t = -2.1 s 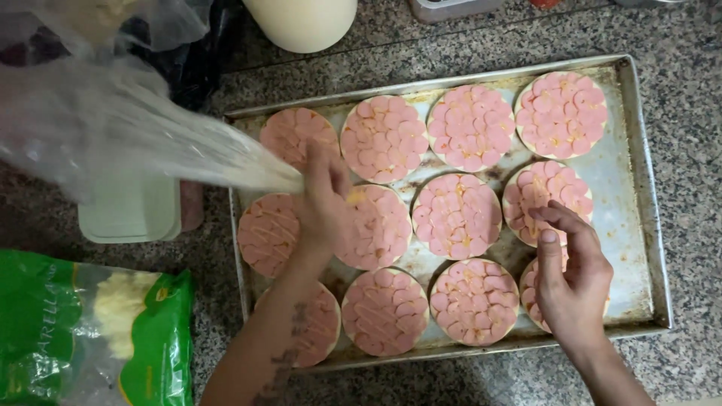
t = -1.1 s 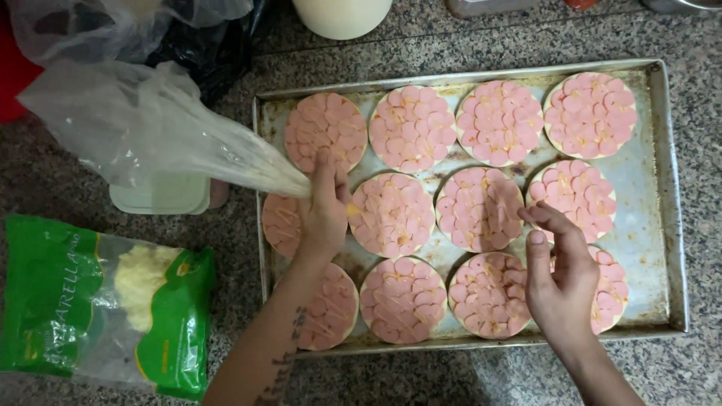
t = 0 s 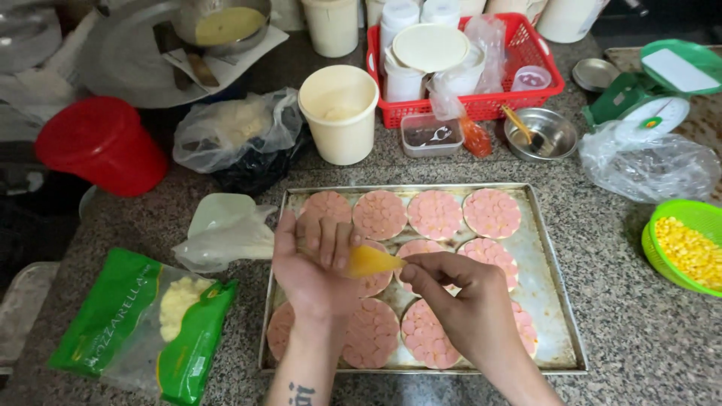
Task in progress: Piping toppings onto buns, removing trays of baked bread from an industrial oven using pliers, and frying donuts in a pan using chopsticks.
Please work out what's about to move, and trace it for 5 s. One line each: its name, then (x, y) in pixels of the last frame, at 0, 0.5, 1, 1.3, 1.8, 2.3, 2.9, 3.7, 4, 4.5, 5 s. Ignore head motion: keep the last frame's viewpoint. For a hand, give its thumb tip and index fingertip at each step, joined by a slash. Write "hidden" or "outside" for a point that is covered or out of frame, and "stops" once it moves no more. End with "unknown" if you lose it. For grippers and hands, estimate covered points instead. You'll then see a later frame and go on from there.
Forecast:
clear piping bag with yellow sauce: (276, 242) (399, 251) (559, 223) (548, 176) (519, 13) (512, 34) (690, 1) hidden hidden hidden hidden
left hand: (288, 210)/(304, 250) (397, 222)/(416, 280) (555, 251)/(563, 288) (548, 237)/(536, 230) (528, 57)/(514, 84) (508, 43)/(473, 32) outside outside outside unknown
right hand: (407, 277)/(404, 266) (483, 318)/(476, 318) (554, 319)/(564, 339) (581, 282)/(565, 293) (600, 291)/(565, 274) (628, 309)/(592, 291) (649, 276)/(622, 268) unknown

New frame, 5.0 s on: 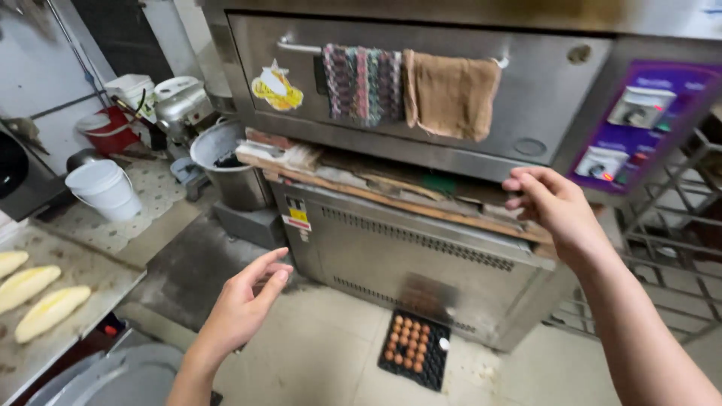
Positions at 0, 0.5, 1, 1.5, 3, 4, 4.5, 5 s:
stainless steel oven door: (406, 96) (406, 96) (386, 88) (372, 100) (384, 93) (385, 99) stops
left hand: (282, 275)/(284, 249) (282, 103)/(288, 95) (306, 39)/(312, 44) (288, 84)/(290, 86) (302, 41)/(307, 43) outside outside outside
right hand: (527, 175)/(512, 173) (438, 89)/(441, 48) (450, 87)/(458, 71) (418, 129)/(428, 103) (439, 82)/(446, 64) outside outside outside

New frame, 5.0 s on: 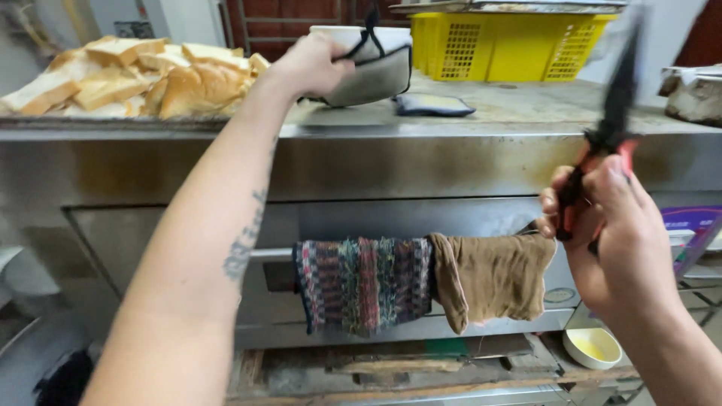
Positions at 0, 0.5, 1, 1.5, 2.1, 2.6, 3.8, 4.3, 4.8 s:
stainless steel oven door: (367, 271) (367, 271) (367, 271) (382, 265) (378, 261) (369, 320) (401, 336) stops
black and red long-nose pliers: (607, 138) (548, 202) (508, 249) (511, 288) (524, 337) (459, 350) (321, 273) (318, 281) (321, 396)
white pot holder with black trim: (370, 73) (372, 102) (61, 237) (253, 264) (254, 285) outside hidden hidden hidden
metal baking tray with six bread rolls: (281, 224) (281, 224) (281, 224) (281, 224) (281, 224) (281, 224) (273, 222) (268, 227) (241, 301)
left hand: (348, 77)/(352, 71) (338, 111)/(343, 103) (138, 241)/(65, 236) (211, 258)/(225, 241) (217, 298)/(225, 269) outside/(238, 385) unknown
right hand: (604, 159)/(576, 154) (548, 223)/(516, 236) (512, 265)/(487, 274) (520, 308)/(495, 312) (541, 354)/(510, 377) (489, 335)/(496, 405) (310, 261)/(317, 273) (310, 271)/(320, 283) (312, 385)/outside

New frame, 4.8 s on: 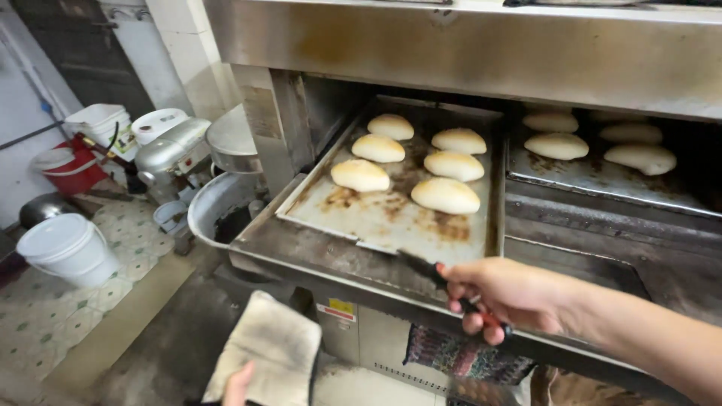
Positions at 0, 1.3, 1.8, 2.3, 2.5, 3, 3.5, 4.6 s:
black and red long-nose pliers: (449, 284) (588, 262) (536, 258) outside outside outside outside outside
white pot holder with black trim: hidden (353, 358) outside (153, 383) (181, 357) (233, 248) (277, 360) (462, 396)
metal baking tray with six bread rolls: (400, 180) (393, 258) (331, 295) (347, 317) (386, 324) (480, 328) (475, 332) (491, 306)
right hand: (441, 274)/(458, 309) (553, 250)/(584, 285) (522, 251)/(554, 270) outside outside outside outside outside

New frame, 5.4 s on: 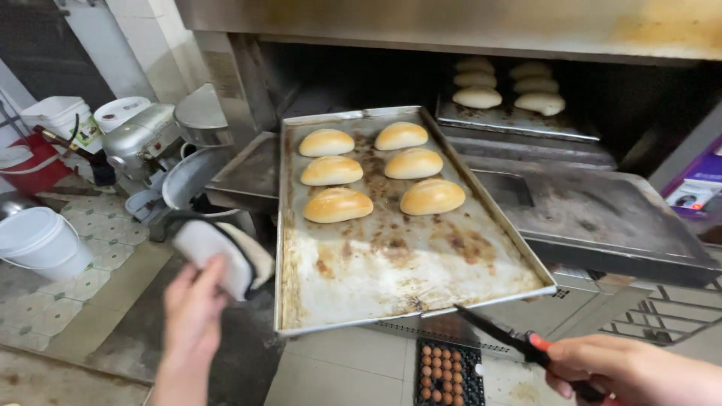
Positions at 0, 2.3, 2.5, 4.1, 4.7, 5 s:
black and red long-nose pliers: (530, 347) (392, 131) (474, 143) (589, 278) (623, 321) outside
white pot holder with black trim: (222, 255) hidden (215, 224) (324, 318) (492, 312) (520, 298)
metal baking tray with six bread rolls: (389, 209) (367, 89) stops
metal baking tray with six bread rolls: (510, 101) (510, 101) (510, 101) (533, 175) (528, 195) (515, 201)
right hand: (554, 345)/(568, 393) (394, 121)/(397, 129) (470, 130)/(477, 144) (589, 268)/(611, 308) (638, 315)/(647, 365) outside

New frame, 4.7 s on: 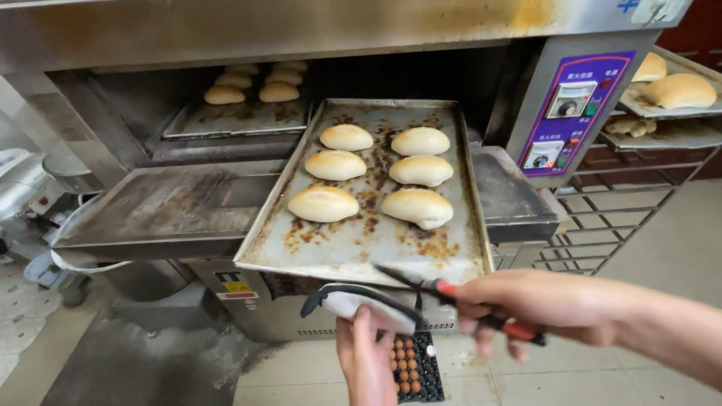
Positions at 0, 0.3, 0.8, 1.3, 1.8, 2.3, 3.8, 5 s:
black and red long-nose pliers: (446, 293) (536, 186) (509, 170) (524, 217) (513, 291) (477, 302) (586, 212) (613, 401)
white pot holder with black trim: (367, 307) (392, 286) (315, 324) (200, 317) (24, 250) (216, 318) (352, 302) (226, 324)
metal baking tray with six bread rolls: (375, 186) (379, 192) (358, 217) (349, 225) (345, 212) (356, 210) (391, 231) (430, 236)
left hand: (362, 314)/(365, 298) (397, 288)/(390, 289) (319, 327)/(313, 325) (196, 319)/(211, 318) (22, 256)/(14, 254) (215, 330)/(216, 322) (355, 304)/(357, 300) (219, 333)/(227, 315)
right hand: (455, 285)/(469, 330) (540, 178)/(549, 205) (496, 163)/(518, 179) (534, 218)/(553, 239) (516, 282)/(547, 323) (475, 291)/(505, 344) (594, 208)/(620, 235) (645, 405)/outside

